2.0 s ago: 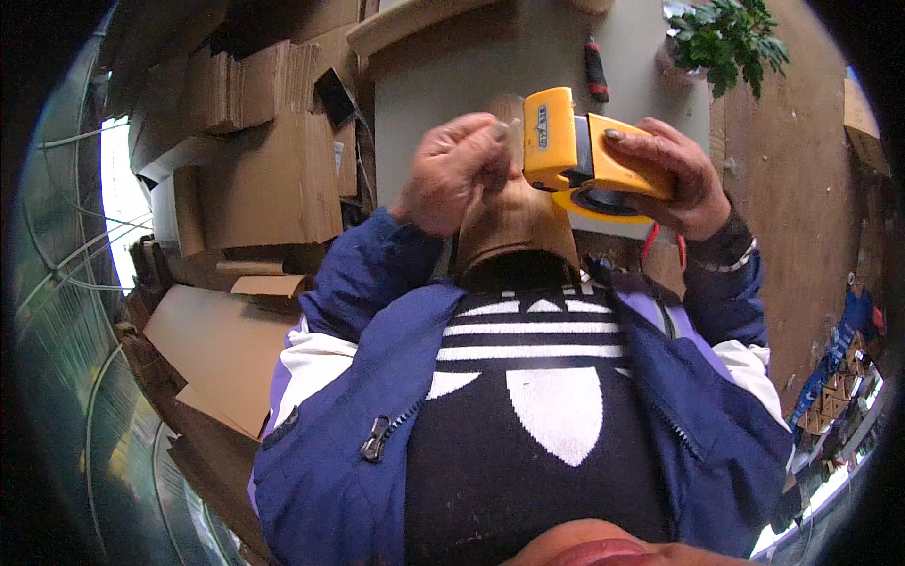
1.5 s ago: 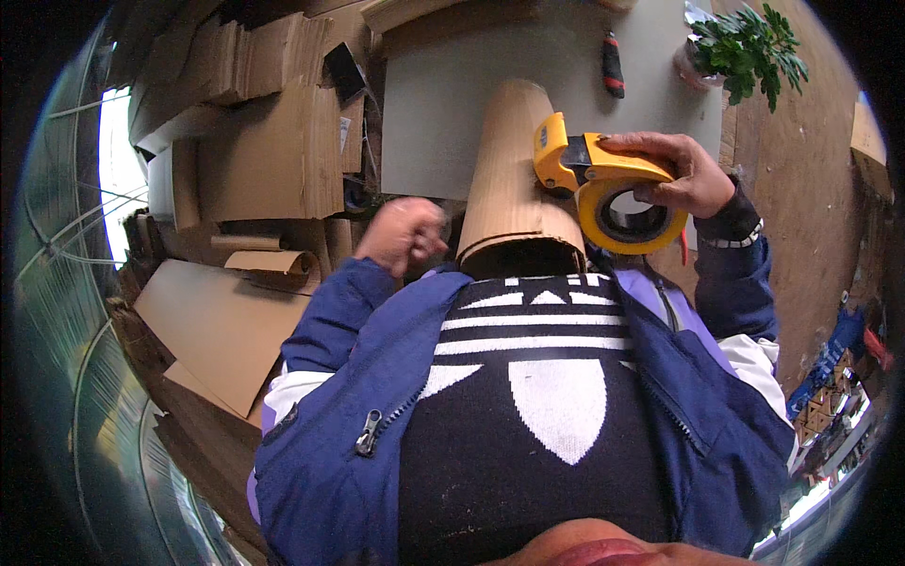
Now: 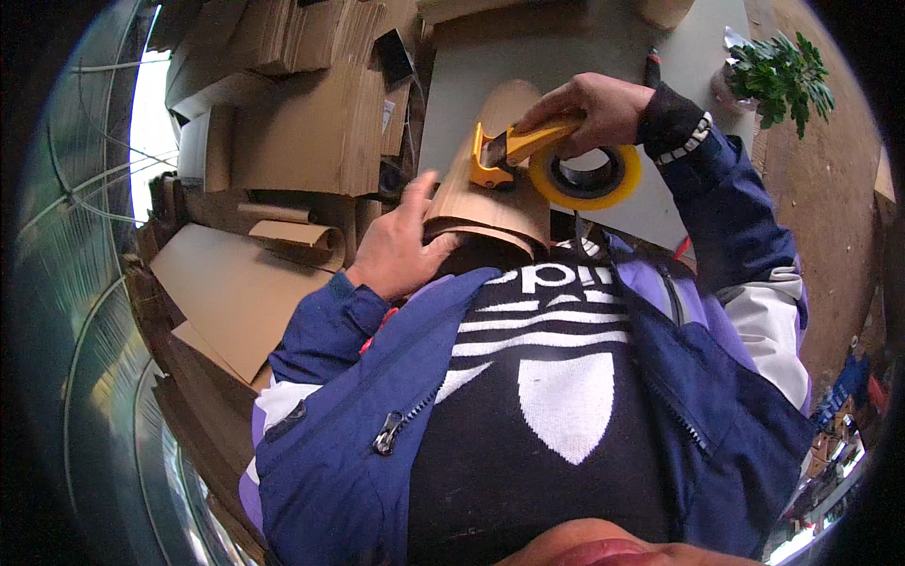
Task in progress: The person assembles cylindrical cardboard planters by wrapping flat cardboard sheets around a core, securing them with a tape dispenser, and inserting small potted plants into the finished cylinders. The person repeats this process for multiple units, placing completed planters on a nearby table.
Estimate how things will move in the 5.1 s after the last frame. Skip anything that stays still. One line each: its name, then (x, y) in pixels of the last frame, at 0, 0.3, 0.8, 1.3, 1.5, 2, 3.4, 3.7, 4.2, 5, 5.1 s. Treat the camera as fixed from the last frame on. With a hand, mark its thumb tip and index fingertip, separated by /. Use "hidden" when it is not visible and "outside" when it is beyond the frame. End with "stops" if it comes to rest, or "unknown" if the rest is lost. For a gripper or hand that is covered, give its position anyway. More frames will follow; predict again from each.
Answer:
rolled cardboard tube: (495, 177) (484, 178) (461, 190) (443, 188) (426, 178) (401, 124) outside outside outside outside outside
yellow tape dispenser: (559, 158) (585, 214) (491, 172) (546, 202) (553, 160) (617, 150) (667, 184) stops
left hand: (447, 235)/(431, 179) (430, 246)/(424, 205) (412, 260)/(418, 209) (434, 260)/(402, 226) (388, 246)/(378, 237) (345, 137)/(337, 125) outside outside outside (526, 32)/(529, 23) (517, 33)/(516, 27)
right hand: (569, 150)/(526, 122) (612, 221)/(583, 187) (507, 166)/(468, 148) (550, 202)/(534, 188) (556, 156)/(544, 133) (624, 149)/(635, 129) (608, 272)/(626, 261) (597, 304)/(615, 297) (593, 318)/(610, 312) (578, 325)/(595, 318) (579, 326)/(596, 318)

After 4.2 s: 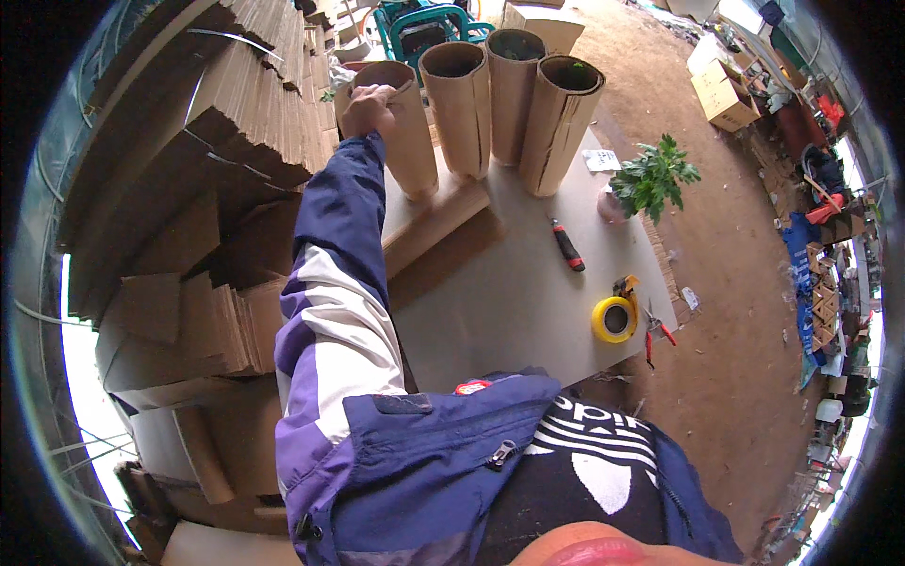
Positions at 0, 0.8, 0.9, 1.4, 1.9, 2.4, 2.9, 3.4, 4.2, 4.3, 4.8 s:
rolled cardboard tube: (400, 130) (418, 170) (418, 170) (418, 170) (418, 170) (418, 170) (418, 170) (418, 170) (418, 170) (418, 170) hidden
corrugated cardboard sheet: (438, 241) (431, 238) (430, 241) (431, 247) (463, 276) (487, 327) (496, 325) (508, 322) (503, 330) (506, 334) (499, 339)
small leafy potted plant: (645, 183) (645, 183) (645, 183) (645, 183) (645, 183) (645, 183) (645, 183) (645, 183) (637, 183) (640, 186) (620, 259)
left hand: (385, 100)/(392, 90) (453, 261)/(449, 251) (440, 263)/(434, 256) (450, 271)/(445, 262) (463, 304)/(463, 293) (472, 354)/(482, 339) (492, 308)/(471, 278) (493, 280)/(477, 242) (502, 308)/(483, 286) (506, 322)/(485, 299) (524, 391)/(530, 370)
right hand: (619, 429)/(625, 415) (614, 442)/(619, 427) (615, 441)/(620, 427) (608, 421)/(608, 405) (575, 363)/(569, 335) (536, 335)/(527, 322) (550, 382)/(545, 380) (613, 276)/(615, 266) (603, 222)/(606, 207) (605, 224)/(608, 209) (616, 294)/(605, 279)

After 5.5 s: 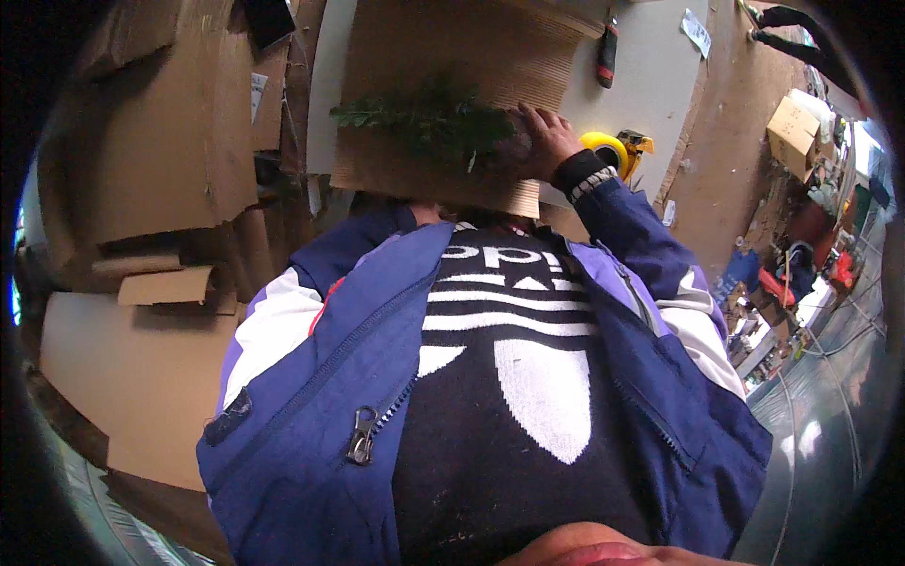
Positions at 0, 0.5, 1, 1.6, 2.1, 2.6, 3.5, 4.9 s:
corrugated cardboard sheet: (452, 92) (436, 103) (434, 95) (432, 92) (435, 99) (427, 91) (422, 67) (422, 67)
small leafy potted plant: (452, 125) (464, 144) (472, 162) (472, 172) (476, 168) (478, 177) (499, 157) (537, 148)
left hand: (458, 215)/(462, 205) (483, 185)/(483, 168) (470, 158)/(464, 141) (492, 176)/(497, 161) (494, 168)/(498, 162) (501, 174)/(501, 160) (472, 111)/(457, 99) (453, 155)/(475, 106)
right hand: (514, 160)/(525, 103) (516, 157)/(520, 101) (521, 168)/(531, 110) (523, 169)/(531, 116) (517, 170)/(532, 113) (522, 178)/(520, 133) (511, 172)/(507, 129) (515, 169)/(516, 129)

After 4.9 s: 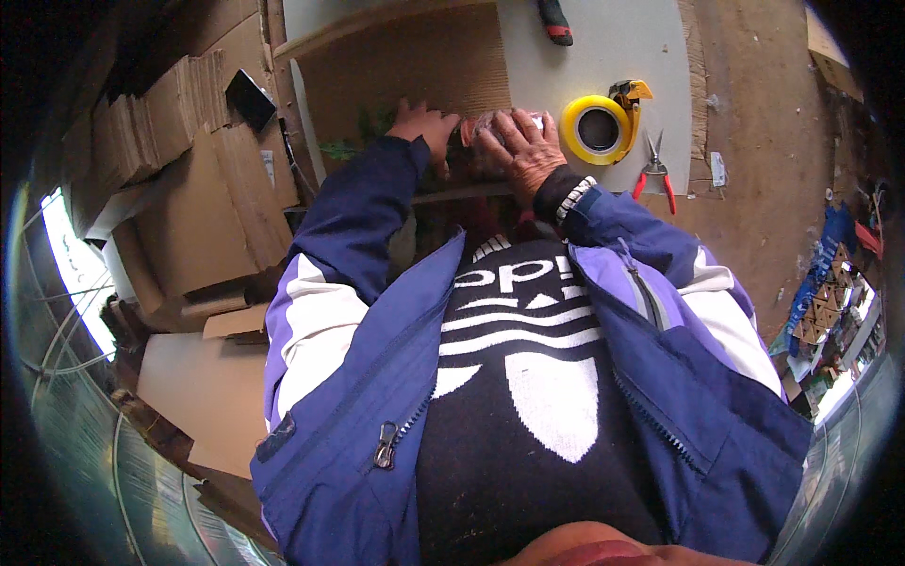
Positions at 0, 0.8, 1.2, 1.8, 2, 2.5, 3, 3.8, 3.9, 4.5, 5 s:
corrugated cardboard sheet: (407, 96) (410, 96) (397, 88) (413, 80) (409, 75) (397, 74) (390, 72) (393, 58) (391, 54) (416, 66) (420, 80)
small leafy potted plant: (450, 141) (455, 97) (406, 88) (457, 70) (474, 66) (517, 56) hidden hidden hidden hidden hidden
left hand: (442, 170)/(453, 117) (443, 116)/(448, 70) (477, 111)/(472, 71) (420, 58)/(415, 50) (435, 60)/(429, 40) (483, 96)/(471, 28) (483, 83)/(478, 28) (465, 89)/(479, 29) (464, 85)/(480, 26) (469, 76)/(482, 40) (482, 90)/(481, 43)
right hand: (505, 165)/(481, 127) (513, 122)/(473, 88) (507, 100)/(496, 46) (507, 104)/(482, 46) (507, 99)/(483, 36) (529, 77)/(553, 21) (505, 90)/(496, 31) (497, 70)/(483, 33) (500, 71)/(487, 31) (502, 52)/(490, 17) (509, 69)/(490, 37)

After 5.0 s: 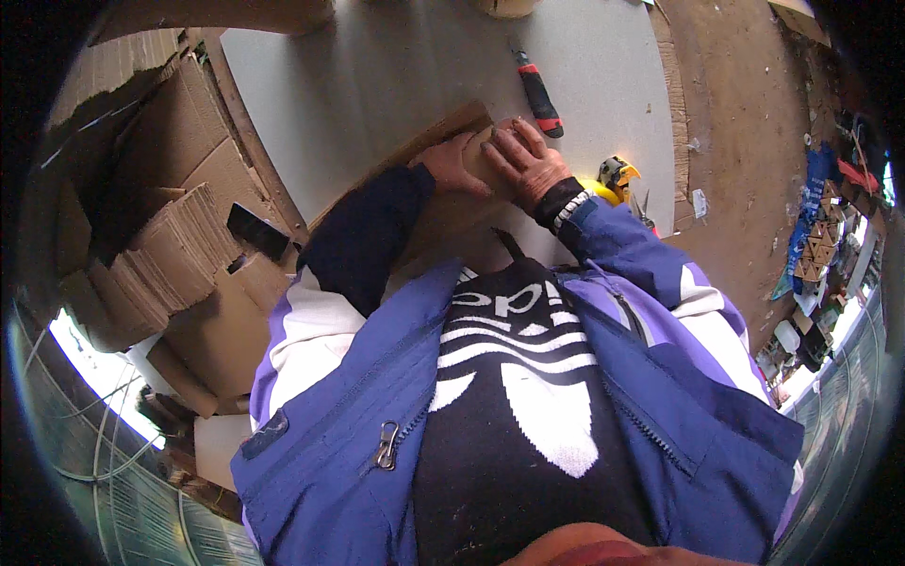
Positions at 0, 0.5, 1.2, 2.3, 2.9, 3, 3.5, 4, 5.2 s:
yellow tape dispenser: (608, 185) (608, 185) (608, 185) (608, 185) (608, 185) (608, 185) (582, 195) (590, 201) (516, 145)
corrugated cardboard sheet: (417, 177) (408, 167) (412, 161) (388, 172) (397, 182) (403, 185) (416, 183) (400, 193) (391, 192)
left hand: (482, 191)/(468, 130) (488, 176)/(481, 119) (432, 77)/(432, 70) (454, 131)/(445, 120) (468, 152)/(449, 132) (471, 157)/(455, 134) (471, 163)/(467, 132) (481, 164)/(483, 138) (513, 162)/(511, 134)
right hand: (506, 170)/(484, 147) (500, 156)/(475, 131) (493, 145)/(466, 118) (475, 145)/(457, 114) (547, 171)/(557, 130) (597, 185)/(619, 150) (587, 201)/(618, 174) (598, 201)/(604, 160) (505, 127)/(511, 95)

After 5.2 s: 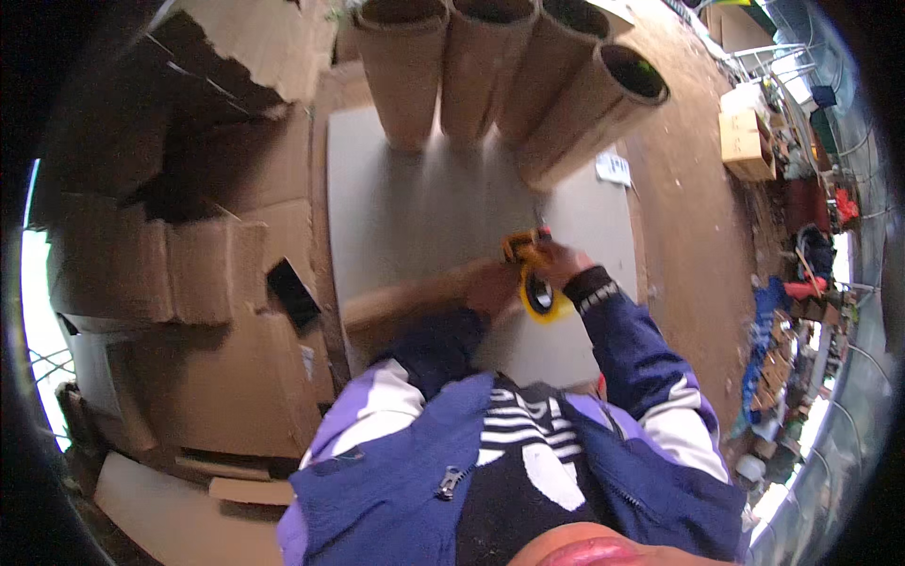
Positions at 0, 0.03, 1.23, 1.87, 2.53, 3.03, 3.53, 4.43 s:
yellow tape dispenser: (536, 276) (539, 276) (550, 376) (539, 332) (582, 331) stops
corrugated cardboard sheet: (427, 301) (424, 301) (451, 287) (448, 275) (443, 309) (426, 323) (508, 323) (523, 399)
left hand: (527, 294)/(528, 273) (525, 295)/(525, 273) (507, 296)/(505, 243) (489, 271)/(487, 233) (377, 353)/(371, 306) (320, 344)/(312, 326) (500, 321)/(482, 276) (528, 439)/(557, 417)
right hand: (530, 263)/(535, 243) (532, 265)/(536, 245) (544, 405)/(557, 366) (543, 340)/(546, 315) (524, 321)/(520, 272) (516, 300)/(520, 260) (557, 286)/(536, 279) (546, 348)/(557, 321)

